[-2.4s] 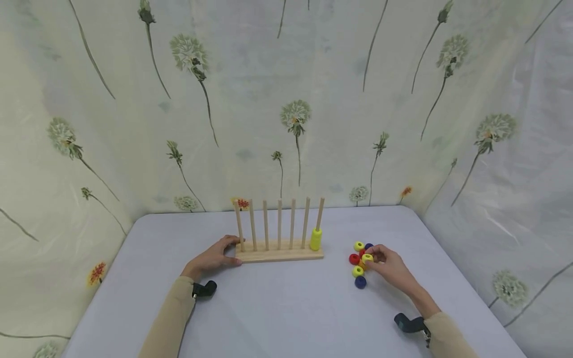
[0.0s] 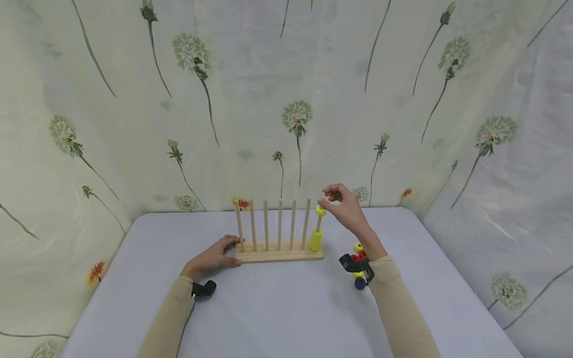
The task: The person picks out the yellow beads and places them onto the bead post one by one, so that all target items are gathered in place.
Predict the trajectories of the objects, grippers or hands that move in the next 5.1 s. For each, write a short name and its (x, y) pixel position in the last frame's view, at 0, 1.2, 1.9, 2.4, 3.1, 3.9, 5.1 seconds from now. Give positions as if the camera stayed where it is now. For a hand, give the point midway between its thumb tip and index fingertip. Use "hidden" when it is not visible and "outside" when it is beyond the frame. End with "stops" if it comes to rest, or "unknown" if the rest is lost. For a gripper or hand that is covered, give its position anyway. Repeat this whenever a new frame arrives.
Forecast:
yellow bead: (321, 210) (318, 229) stops
yellow bead: (373, 259) (373, 259) (374, 259) (374, 258) (373, 254) (343, 217) (323, 198)
right hand: (331, 196) (371, 238) (384, 256) (382, 257) (380, 251) (350, 216) (331, 197)

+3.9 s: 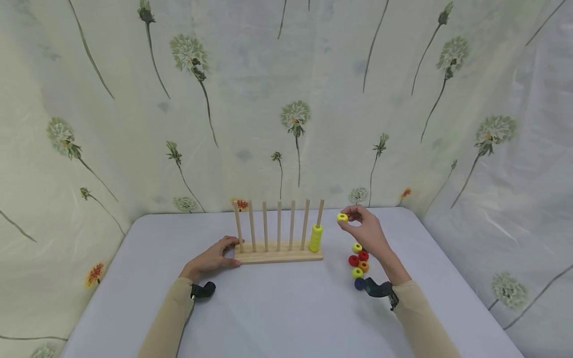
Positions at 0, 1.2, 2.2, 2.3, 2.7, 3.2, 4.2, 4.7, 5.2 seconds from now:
yellow bead: (342, 218) (322, 199) (318, 225) stops
yellow bead: (357, 248) (357, 248) (357, 248) (357, 248) (357, 248) (357, 248) (357, 245) (359, 235) (349, 217)
right hand: (350, 216) (331, 197) (340, 206) (343, 209) (357, 225) (361, 236) (364, 243) (365, 233) (355, 216)

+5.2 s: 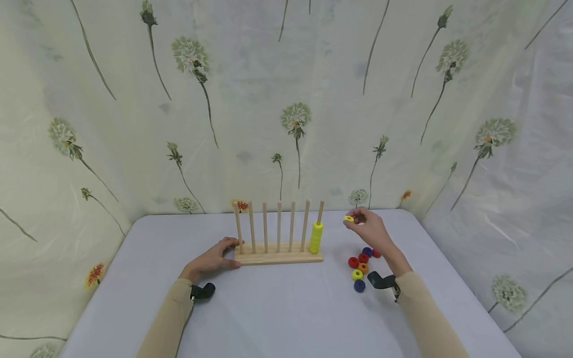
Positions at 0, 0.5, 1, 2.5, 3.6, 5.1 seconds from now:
yellow bead: (349, 219) (336, 198) (324, 195) (319, 220) stops
yellow bead: (356, 274) (356, 274) (356, 274) (356, 274) (357, 275) (352, 246)
right hand: (355, 217) (342, 198) (330, 195) (348, 219) (373, 271) (358, 243)

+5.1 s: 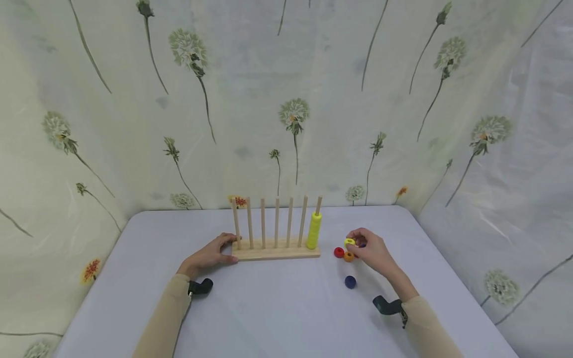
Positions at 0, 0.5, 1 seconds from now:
yellow bead: (349, 242) (336, 200) (322, 190)
right hand: (355, 239) (342, 200) (329, 191)

